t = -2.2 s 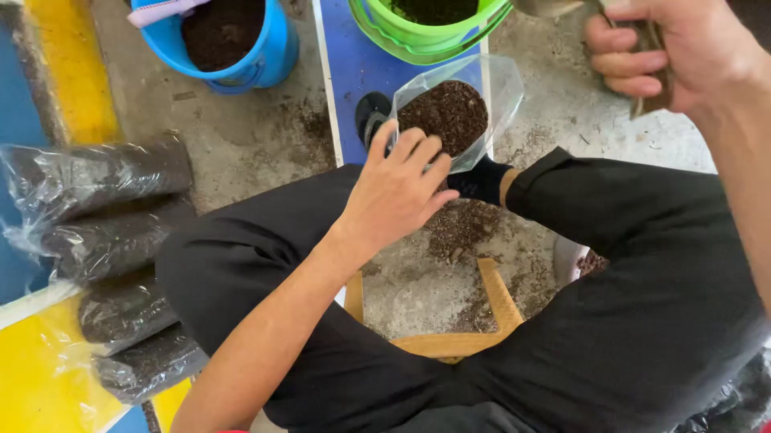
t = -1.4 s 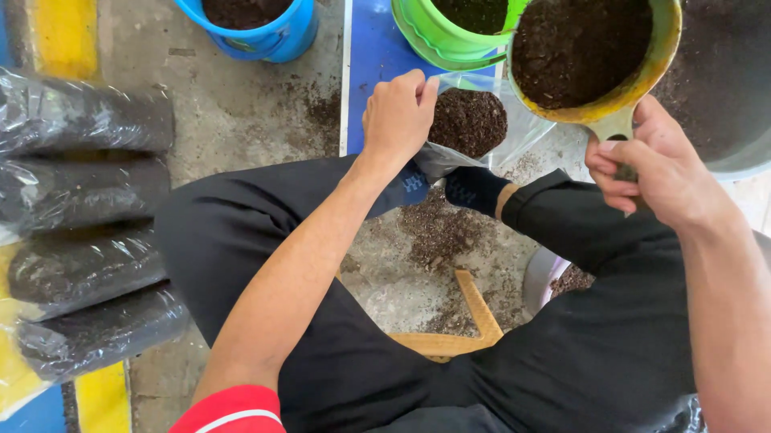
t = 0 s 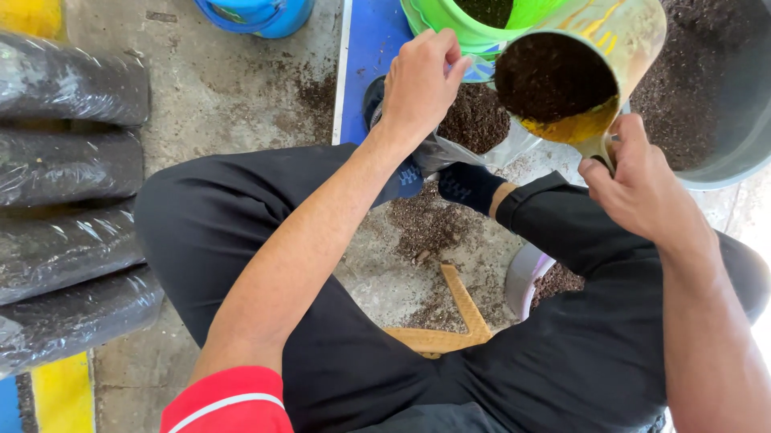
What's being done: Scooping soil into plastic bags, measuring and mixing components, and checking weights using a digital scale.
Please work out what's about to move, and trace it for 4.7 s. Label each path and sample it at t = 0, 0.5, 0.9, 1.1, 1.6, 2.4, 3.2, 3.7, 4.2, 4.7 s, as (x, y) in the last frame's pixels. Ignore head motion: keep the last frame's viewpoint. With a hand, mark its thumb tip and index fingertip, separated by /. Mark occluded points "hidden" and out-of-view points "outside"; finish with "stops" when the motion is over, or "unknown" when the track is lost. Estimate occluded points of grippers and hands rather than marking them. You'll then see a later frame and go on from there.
paint-stained plastic dipper scoop: (584, 66) (580, 68) (575, 64) (570, 65) (562, 64) (561, 68) (584, 67) (618, 65) (566, 31) (570, 45)
left hand: (468, 59)/(450, 65) (469, 56)/(449, 62) (470, 56)/(450, 61) (469, 56)/(449, 63) (470, 56)/(450, 63) (466, 56)/(447, 62) (465, 58)/(446, 63) (469, 73)/(467, 59) (491, 64)/(487, 44) (451, 94)/(423, 75)
right hand: (587, 161)/(607, 139) (584, 161)/(612, 135) (580, 157)/(606, 131) (575, 159)/(602, 135) (574, 159)/(598, 136) (579, 159)/(601, 134) (590, 167)/(618, 144) (589, 143)/(629, 103) (517, 100)/(559, 67) (549, 79)/(575, 65)

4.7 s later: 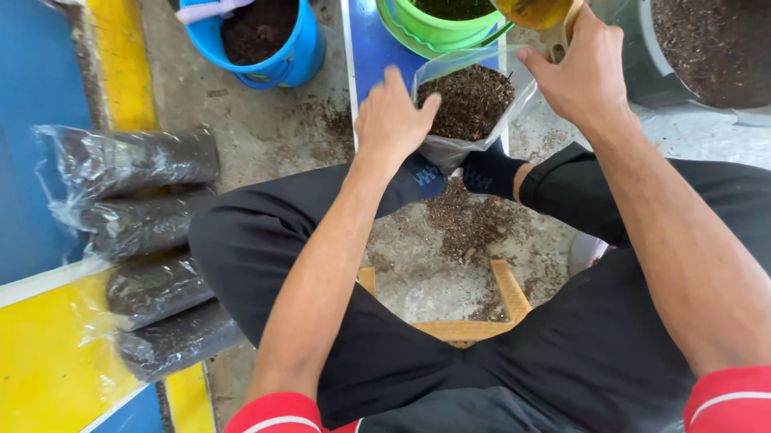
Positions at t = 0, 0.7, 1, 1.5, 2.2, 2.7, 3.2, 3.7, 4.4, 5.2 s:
paint-stained plastic dipper scoop: (538, 12) (565, 22) (573, 24) (582, 28) (603, 26) (584, 24) (586, 14) outside outside (742, 2)
open clear plastic bag of soil: (467, 106) (472, 115) (481, 112) (478, 105) (488, 104) (494, 93) (497, 95) (492, 117) stops
green plastic bucket: (440, 19) (440, 19) (440, 19) (440, 19) (440, 19) (440, 19) (440, 19) outside (407, 6) outside
left hand: (431, 93)/(402, 83) (414, 112)/(404, 131) (434, 116)/(434, 119) (437, 79)/(429, 81) (461, 42)/(447, 37) (513, 130)/(511, 107) (511, 160)/(509, 120) (454, 31)/(437, 45) (383, 72)/(372, 59) (344, 37)/(339, 21)
right hand: (526, 52)/(552, 29) (550, 78)/(560, 77) (558, 60)/(568, 57) (532, 80)/(567, 72) (563, 79)/(584, 68) (544, 75)/(586, 40) (564, 57)/(588, 38) outside outside unknown

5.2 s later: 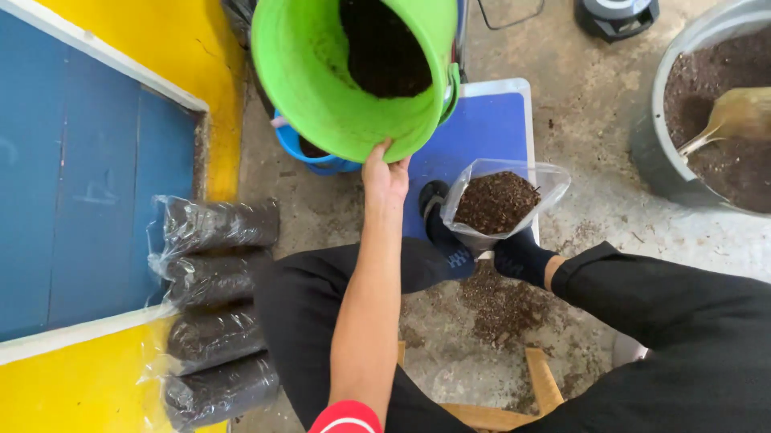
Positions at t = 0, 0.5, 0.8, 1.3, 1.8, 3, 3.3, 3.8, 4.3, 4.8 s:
green plastic bucket: (359, 66) (360, 46) (362, 33) (388, 89) (422, 83) (323, 93) (244, 89) (318, 122) (526, 64) (596, 4)
left hand: (386, 135)/(383, 123) (389, 141)/(388, 125) (414, 138)/(412, 117) (308, 190)/(302, 170) (366, 197)/(365, 176) (325, 208)/(324, 174) (252, 214)/(252, 175) (273, 209)/(283, 170) (439, 149)/(429, 100) (538, 175)/(516, 139)

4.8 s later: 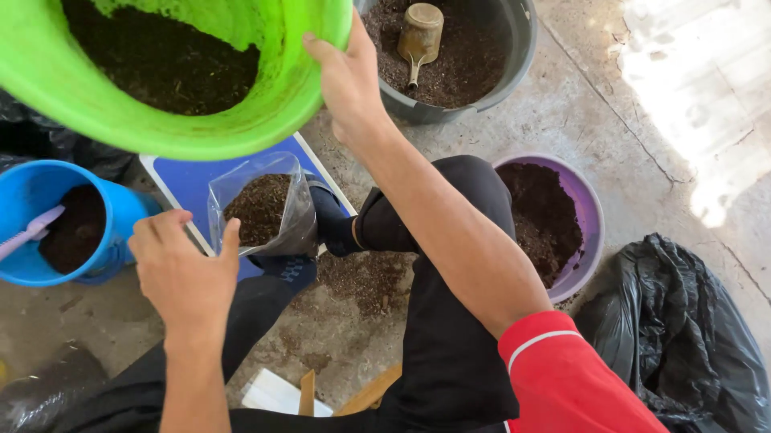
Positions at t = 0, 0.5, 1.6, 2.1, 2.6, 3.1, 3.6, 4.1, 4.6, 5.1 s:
open clear plastic bag of soil: (265, 210) (260, 211) (282, 211) (278, 201) (272, 207) (183, 279) stops
green plastic bucket: (169, 58) (295, 48) (274, 60) (286, 58) (285, 80) (247, 125) (199, 153) (209, 141) (208, 145) (222, 152)
left hand: (237, 223)/(186, 209) (212, 217)/(198, 221) (249, 175)/(245, 166) (291, 210)/(281, 210) (294, 223)/(278, 209) (119, 179)/(98, 142) (110, 214)/(121, 205) (127, 212)/(138, 213) (136, 220)/(140, 216) (142, 225)/(140, 223)
right hand: (311, 37)/outside (400, 24)/outside (397, 41)/(410, 10) (403, 39)/(408, 25) (399, 51)/(407, 34) (338, 69)/(346, 17) (286, 65)/(275, 38) (307, 72)/(295, 52) (312, 86)/(300, 88) (337, 84)/(321, 81)

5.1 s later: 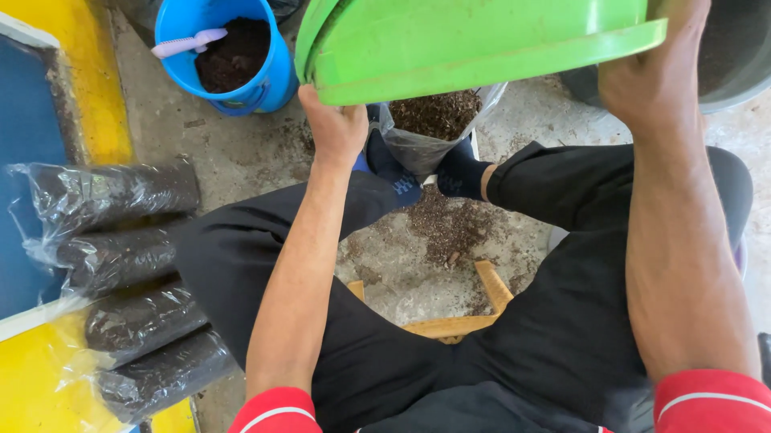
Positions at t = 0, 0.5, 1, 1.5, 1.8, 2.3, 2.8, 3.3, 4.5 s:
green plastic bucket: (476, 38) (478, 46) (486, 62) (480, 62) (485, 65) (486, 69) (493, 76) (486, 79) (495, 82)
left hand: (357, 71)/(353, 69) (361, 78)/(358, 79) (369, 79)/(361, 73) (369, 80)/(359, 72) (371, 84)/(361, 77) (371, 80)/(363, 72) (373, 77)/(362, 59) (375, 70)/(353, 33) (384, 71)/(351, 26)
right hand: (637, 27)/(631, 13) (627, 29)/(636, 8) (620, 31)/(636, 2) (609, 42)/outside (609, 40)/outside (615, 46)/outside (612, 46)/outside (608, 50)/outside (614, 35)/(663, 13)

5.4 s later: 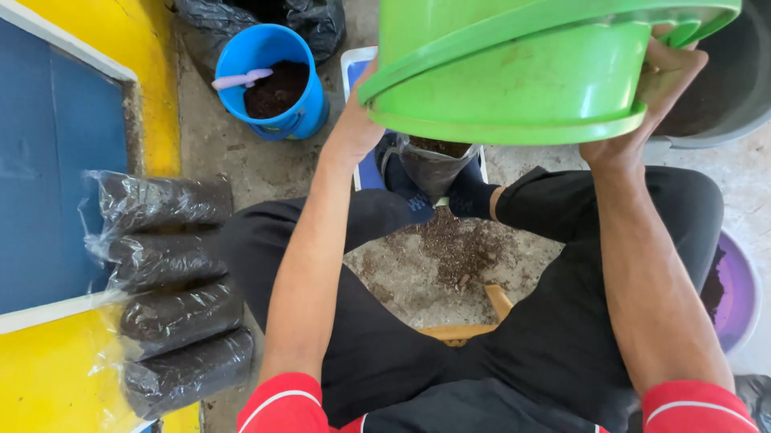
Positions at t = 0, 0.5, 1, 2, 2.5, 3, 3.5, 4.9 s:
open clear plastic bag of soil: (434, 164) (434, 164) (434, 164) (477, 137) (478, 141) (479, 135) (477, 137) (451, 132)
green plastic bucket: (516, 66) (528, 53) (471, 22) (295, 176) (331, 168) stops
left hand: (411, 89)/(397, 40) (408, 83)/(384, 43) (381, 92)/(387, 78) (300, 170)/(309, 155) (435, 101)/(425, 92) (456, 101)/(453, 93) (445, 91)/(447, 96) (397, 125)/(385, 131)
right hand: (602, 70)/(645, 58) (610, 69)/(650, 57) (567, 70)/(592, 19) (506, 118)/(545, 124) (505, 144)/(523, 130) (473, 160)/(482, 170) (492, 164)/(499, 163) (499, 134)/(504, 131)

